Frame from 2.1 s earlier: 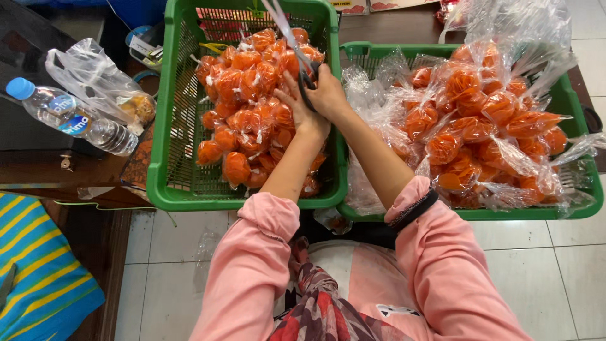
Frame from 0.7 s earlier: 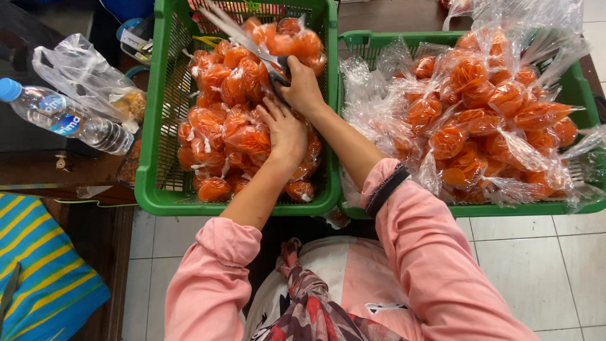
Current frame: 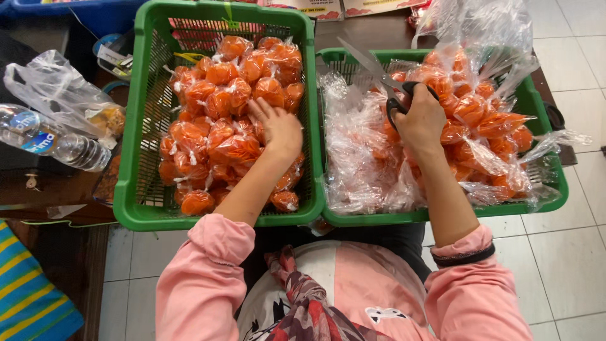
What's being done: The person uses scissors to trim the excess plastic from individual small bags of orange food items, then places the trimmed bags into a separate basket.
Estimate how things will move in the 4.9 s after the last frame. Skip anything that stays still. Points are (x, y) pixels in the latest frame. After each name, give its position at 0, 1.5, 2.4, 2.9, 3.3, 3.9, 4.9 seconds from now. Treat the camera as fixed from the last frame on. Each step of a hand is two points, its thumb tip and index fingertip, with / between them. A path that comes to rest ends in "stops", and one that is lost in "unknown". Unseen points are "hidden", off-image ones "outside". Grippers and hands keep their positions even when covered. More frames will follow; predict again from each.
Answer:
black-handled scissors: (386, 83) (385, 131) (349, 96) (345, 96) (352, 98) (324, 68) (377, 70)
small bag of orange food: hidden (342, 98) (336, 91) (337, 93) (349, 98) (322, 90) (289, 134)
left hand: (290, 125)/(283, 124) (316, 81)/(318, 86) (313, 76)/(317, 75) (319, 78)/(322, 78) (330, 92)/(338, 91) (297, 76)/(310, 79) (371, 133)/(361, 107)
right hand: (393, 111)/(408, 100) (423, 134)/(394, 175) (378, 77)/(364, 138) (379, 80)/(359, 142) (379, 74)/(371, 131) (309, 113)/(327, 88) (387, 97)/(403, 84)

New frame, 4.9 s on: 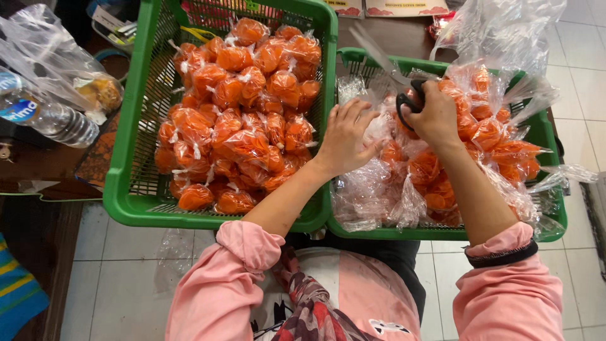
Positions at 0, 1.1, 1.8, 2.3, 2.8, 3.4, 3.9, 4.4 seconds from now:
black-handled scissors: (396, 78) (381, 136) (365, 112) (366, 113) (366, 112) (364, 113) (382, 117) (375, 111)
small bag of orange food: (409, 112) (348, 95) (348, 112) (353, 114) (359, 107) (359, 101) (365, 110) (365, 104)
left hand: (384, 143)/(378, 115) (323, 76)/(328, 77) (335, 82)/(345, 84) (339, 86)/(350, 91) (340, 84)/(351, 90) (338, 85)/(345, 93) (343, 91)/(348, 99) (338, 89)/(343, 96)
right hand: (402, 107)/(420, 95) (422, 136)/(388, 177) (407, 110)/(363, 156) (412, 108)/(361, 157) (408, 107)/(371, 155) (401, 112)/(371, 156) (437, 103)/(404, 162) (424, 97)/(385, 162)

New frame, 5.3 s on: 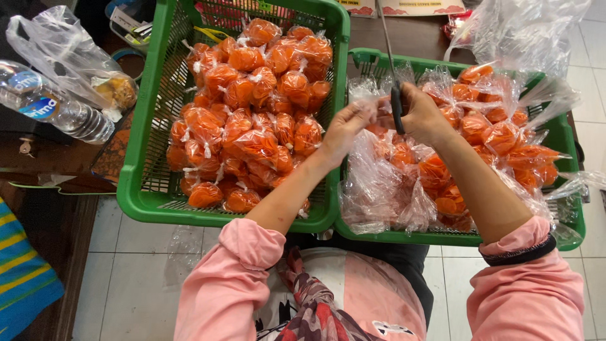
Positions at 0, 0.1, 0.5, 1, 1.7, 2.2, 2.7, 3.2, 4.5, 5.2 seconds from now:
black-handled scissors: (393, 74) (390, 72) (397, 61) (300, 29) (400, 69) (428, 87) (370, 100) (420, 110) (377, 104) (385, 97)
small bag of orange food: (381, 108) (379, 108) (373, 101) (310, 72) (314, 72) (314, 72) (314, 72) hidden hidden hidden
small bag of orange food: hidden hidden hidden hidden hidden (432, 121) (389, 122) (368, 107) (368, 91) (377, 83)
left hand: (371, 107)/(376, 113) (371, 101)/(377, 111) (363, 106)/(365, 122) (377, 152)/(364, 157) (391, 156)/(374, 150) (379, 152)/(376, 145) (372, 134)/(372, 120) (344, 85)/(353, 85) (347, 80)/(357, 81) (365, 88)/(372, 96)
right hand: (372, 129)/(389, 102) (371, 131)/(388, 104) (367, 106)/(385, 88) (310, 67)/(317, 52) (407, 101)/(422, 86) (431, 116)/(447, 104) (376, 127)/(385, 116) (424, 137)/(413, 147) (419, 87)/(386, 150) (430, 83)/(390, 138)

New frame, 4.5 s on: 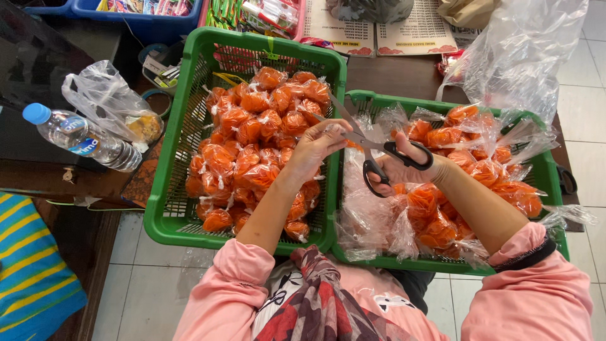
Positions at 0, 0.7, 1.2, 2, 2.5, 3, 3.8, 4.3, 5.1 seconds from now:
black-handled scissors: (366, 144) (374, 138) (371, 102) (304, 96) (396, 93) (354, 106) (374, 163) (361, 144) (358, 145)
small bag of orange food: (353, 140) (357, 138) (354, 135) (317, 110) (314, 110) (314, 110) hidden hidden hidden
small bag of orange food: hidden hidden hidden hidden (407, 140) (356, 156) (334, 127) (354, 130) (359, 135)
left hand: (341, 123)/(349, 124) (354, 132)/(361, 139) (343, 123)/(352, 130) (326, 136)/(333, 132) (379, 186)/(386, 165) (360, 142)/(359, 130) (318, 117)/(321, 118) (331, 126)/(335, 124) (340, 134)/(342, 132)
right hand: (401, 132)/(376, 183) (411, 128)/(379, 172) (342, 157)/(355, 125) (315, 137)/(325, 117) (401, 116)/(413, 109) (364, 136)/(372, 122) (399, 160)/(387, 201) (389, 136)/(369, 185) (390, 139)/(365, 187)

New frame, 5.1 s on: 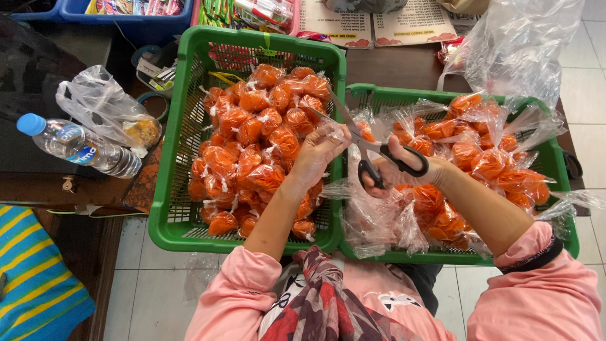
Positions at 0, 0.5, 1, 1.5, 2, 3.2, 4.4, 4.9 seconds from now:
black-handled scissors: (362, 143) (391, 115) (313, 68) (296, 72) (412, 103) (416, 96) (380, 154) (373, 144)
small bag of orange food: (362, 133) (367, 141) (314, 115) (309, 109) (312, 109) hidden hidden hidden
small bag of orange food: hidden hidden hidden hidden (403, 129) (390, 136) (353, 129) (362, 132)
clear plastic offcut: hidden hidden (298, 122) (297, 122) (350, 189) hidden hidden hidden
left hand: (342, 132)/(344, 130) (347, 130)/(350, 137) (306, 121)/(315, 122) (301, 124)/(309, 124) (344, 196)/(346, 197) (398, 146)/(393, 120) (350, 111)/(358, 112) (360, 119)/(367, 118)
right hand: (394, 135)/(370, 184) (370, 153)/(383, 125) (318, 103)/(326, 88) (302, 99)/(311, 87) (390, 143)/(405, 135) (394, 129)/(409, 121) (419, 148)/(381, 196) (410, 133)/(382, 183)

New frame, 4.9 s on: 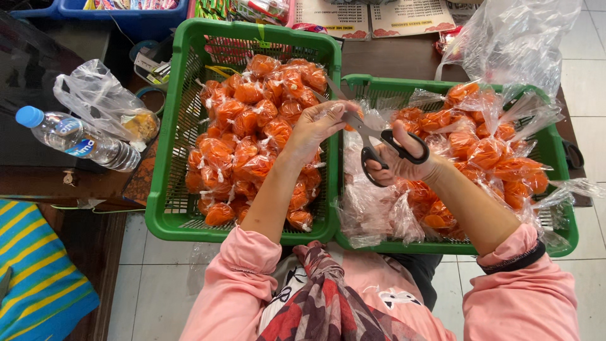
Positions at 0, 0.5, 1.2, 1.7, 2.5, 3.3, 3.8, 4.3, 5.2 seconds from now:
black-handled scissors: (365, 131) (362, 131) (342, 85) (261, 83) (411, 83) (360, 90) (382, 158) (367, 138) (366, 134)
small bag of orange food: (351, 117) (356, 119) (339, 119) (289, 94) (280, 105) stops
small bag of orange food: hidden hidden hidden (463, 90) (464, 93) (373, 140) (337, 110) (349, 113) (357, 110)
clear plastic offcut: hidden hidden (314, 112) (286, 105) (363, 148) hidden hidden hidden hidden
left hand: (349, 104)/(357, 103) (350, 110)/(359, 114) (327, 101)/(339, 113) (295, 95)/(307, 101) (378, 184)/(371, 167) (362, 138)/(366, 135) (317, 102)/(330, 98) (336, 109)/(345, 102) (346, 114)/(357, 113)
right hand: (401, 118)/(374, 170) (402, 123)/(368, 173) (331, 138)/(347, 114) (281, 106)/(287, 99) (421, 109)/(439, 91) (366, 123)/(374, 113) (421, 165)/(392, 198) (409, 128)/(377, 180) (409, 122)/(378, 175)

